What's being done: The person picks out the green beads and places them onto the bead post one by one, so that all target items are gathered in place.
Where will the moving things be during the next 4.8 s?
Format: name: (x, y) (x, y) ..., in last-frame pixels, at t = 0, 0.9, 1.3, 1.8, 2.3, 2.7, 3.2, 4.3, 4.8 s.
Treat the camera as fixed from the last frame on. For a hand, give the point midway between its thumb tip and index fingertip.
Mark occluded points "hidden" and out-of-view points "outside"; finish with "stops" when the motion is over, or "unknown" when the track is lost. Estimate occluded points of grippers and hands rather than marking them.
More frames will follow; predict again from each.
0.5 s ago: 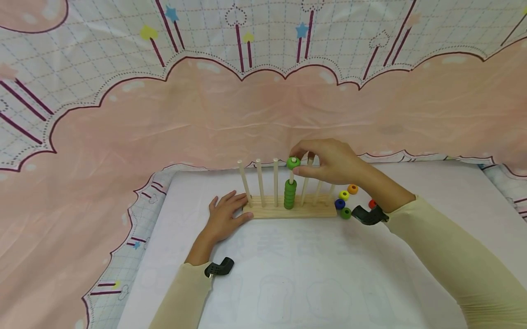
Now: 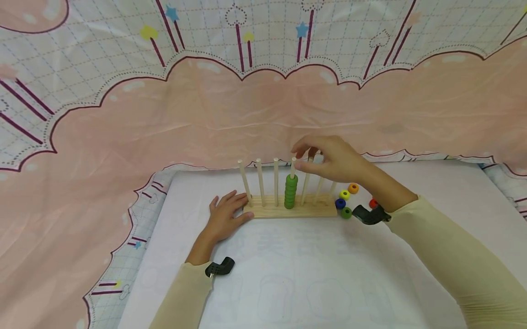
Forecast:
green wooden bead: (346, 213) (346, 213) (346, 213) (346, 213) (346, 213) (349, 215) (349, 219) (359, 181) (361, 145)
right hand: (288, 161) (342, 165) (344, 191) (342, 212) (342, 217) (342, 218) (342, 220) (352, 185) (352, 149)

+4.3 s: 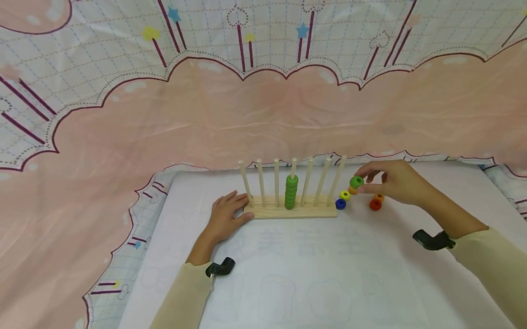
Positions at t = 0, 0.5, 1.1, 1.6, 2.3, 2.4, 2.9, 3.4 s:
green wooden bead: (357, 182) (359, 146) (297, 153) (295, 157) (294, 157) (294, 158) (294, 158) hidden
right hand: (351, 185) (351, 149) (293, 156) (289, 159) stops

